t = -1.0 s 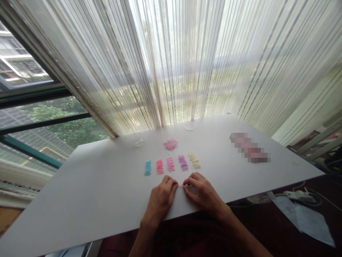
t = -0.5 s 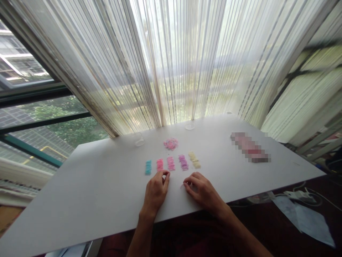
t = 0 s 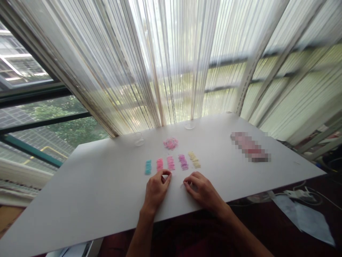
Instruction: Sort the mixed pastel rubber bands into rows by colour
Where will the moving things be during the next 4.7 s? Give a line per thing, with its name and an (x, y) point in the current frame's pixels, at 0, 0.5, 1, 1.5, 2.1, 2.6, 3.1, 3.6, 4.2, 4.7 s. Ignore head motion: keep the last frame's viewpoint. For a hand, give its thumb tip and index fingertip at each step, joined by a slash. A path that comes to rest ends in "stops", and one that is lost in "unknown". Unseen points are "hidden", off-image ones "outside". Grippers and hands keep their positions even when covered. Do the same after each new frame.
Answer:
purple rubber band: hidden hidden hidden hidden hidden (182, 184) (182, 185) (180, 180) (184, 170) (185, 170)
left hand: (170, 175)/(171, 175) (169, 175)/(169, 172) (172, 181)/(174, 174) (170, 175)/(170, 173) (184, 170)/(184, 172) (175, 182)/(177, 183) (178, 187)/(180, 189) (178, 182)/(179, 183) (181, 170)/(182, 169) (179, 185)/(181, 182)
right hand: (186, 183)/(183, 185) (186, 183)/(183, 185) (186, 183)/(183, 185) (186, 183)/(183, 185) (193, 173)/(191, 176) (193, 177)/(186, 172) (193, 177)/(186, 174) (187, 181)/(183, 178) (193, 177)/(188, 175) (195, 178)/(185, 170)

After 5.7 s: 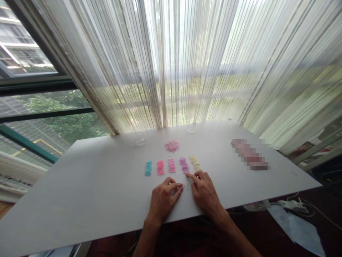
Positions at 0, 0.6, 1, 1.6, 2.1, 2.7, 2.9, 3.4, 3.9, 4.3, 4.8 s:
pink rubber band: (183, 186) (179, 183) (181, 189) (180, 185) (180, 184) (174, 173) (174, 172) (171, 171) (173, 167) (172, 166) (185, 183)
left hand: (181, 187)/(183, 186) (177, 184)/(178, 185) (179, 190)/(180, 191) (177, 186)/(177, 187) (177, 185)/(177, 187) (171, 174)/(172, 175) (171, 174)/(171, 175) (169, 173)/(169, 172) (170, 169)/(171, 168) (171, 169)/(171, 168) (183, 185)/(182, 185)
right hand: (194, 182)/(185, 174) (187, 185)/(183, 180) (183, 190)/(181, 191) (185, 186)/(183, 188) (186, 185)/(184, 186) (187, 184)/(184, 186) (187, 184)/(183, 186) (187, 185)/(183, 187) (186, 185)/(183, 187) (186, 185)/(184, 188) (186, 187)/(184, 183)

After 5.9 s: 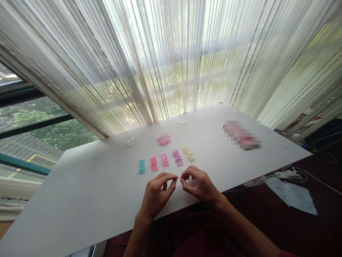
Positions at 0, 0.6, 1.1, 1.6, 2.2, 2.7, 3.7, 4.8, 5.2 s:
pink rubber band: (178, 177) (179, 180) (179, 179) (179, 180) (177, 179) (176, 178) (171, 172) (167, 167) (166, 166)
left hand: (175, 182)/(179, 179) (178, 181)/(178, 184) (179, 180)/(178, 183) (178, 180)/(176, 183) (176, 180)/(176, 183) (175, 180)/(175, 181) (169, 173)/(170, 173) (163, 169)/(162, 168) (164, 167)/(163, 167)
right hand: (183, 179)/(183, 182) (184, 180)/(184, 183) (181, 180)/(181, 183) (182, 179)/(183, 181) (182, 178)/(182, 181) (182, 177)/(181, 179) (181, 176)/(178, 175) (182, 175)/(179, 177) (188, 172)/(183, 173)

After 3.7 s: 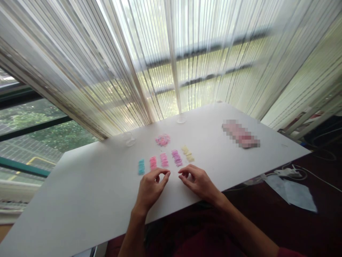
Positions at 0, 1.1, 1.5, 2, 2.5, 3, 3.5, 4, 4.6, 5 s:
pink rubber band: (170, 172) (166, 168) (165, 167) hidden hidden hidden hidden hidden hidden hidden
teal rubber band: (179, 174) (179, 175) (182, 177) (180, 177) (179, 176) (176, 178) (175, 178) (177, 178) (176, 179) (142, 177)
left hand: (169, 173)/(169, 173) (163, 170)/(162, 169) (164, 167)/(163, 167) (171, 181)/(171, 178) (175, 180)/(177, 180) (172, 179)/(174, 182) (171, 179)/(174, 180) (175, 182)/(178, 179) (173, 181)/(176, 182) (141, 179)/(144, 179)
right hand: (180, 176)/(178, 175) (181, 176)/(178, 177) (188, 172)/(183, 173) (181, 176)/(179, 177) (183, 176)/(179, 177) (180, 179)/(177, 180) stops

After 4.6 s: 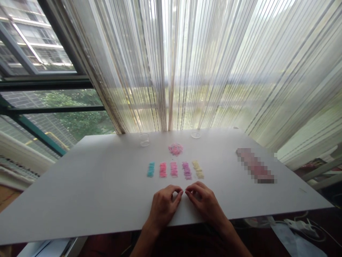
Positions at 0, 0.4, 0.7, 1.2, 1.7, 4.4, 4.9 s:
teal rubber band: (184, 191) (151, 179) (150, 178) (151, 176) (151, 175) hidden hidden
left hand: (181, 192)/(183, 194) (150, 180)/(151, 181) (148, 178)/(150, 179) (149, 177)/(147, 177) (148, 176)/(147, 177) unknown
right hand: (187, 191)/(186, 193) (187, 191)/(185, 193) (187, 191)/(185, 193) (186, 190)/(185, 194) (187, 190)/(186, 195) (198, 148)/(196, 148) (196, 147)/(197, 143)

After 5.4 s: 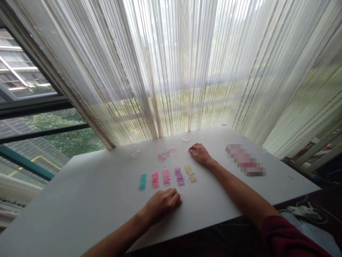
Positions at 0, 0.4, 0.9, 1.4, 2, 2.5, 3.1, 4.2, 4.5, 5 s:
bunch of mixed pastel rubber bands: (179, 199) (177, 199) (173, 204) stops
small bunch of pastel rubber bands: (169, 153) (169, 153) (163, 155) (163, 156) (176, 161) (180, 198) (178, 201) hidden hidden hidden
left hand: (181, 200)/(176, 204) (179, 202)/(178, 197) (170, 190)/(171, 194) (170, 190)/(172, 191) (164, 197)/(168, 196) (170, 210)/(171, 198) (162, 208)/(163, 201) (172, 203)/(175, 201) stops
right hand: (188, 150)/(188, 146) (176, 152)/(175, 148) (159, 162)/(158, 153) (158, 156)/(157, 151) (172, 162)/(171, 163) (180, 204)/(176, 197) (180, 200)/(179, 202) (176, 199)/(175, 199) stops

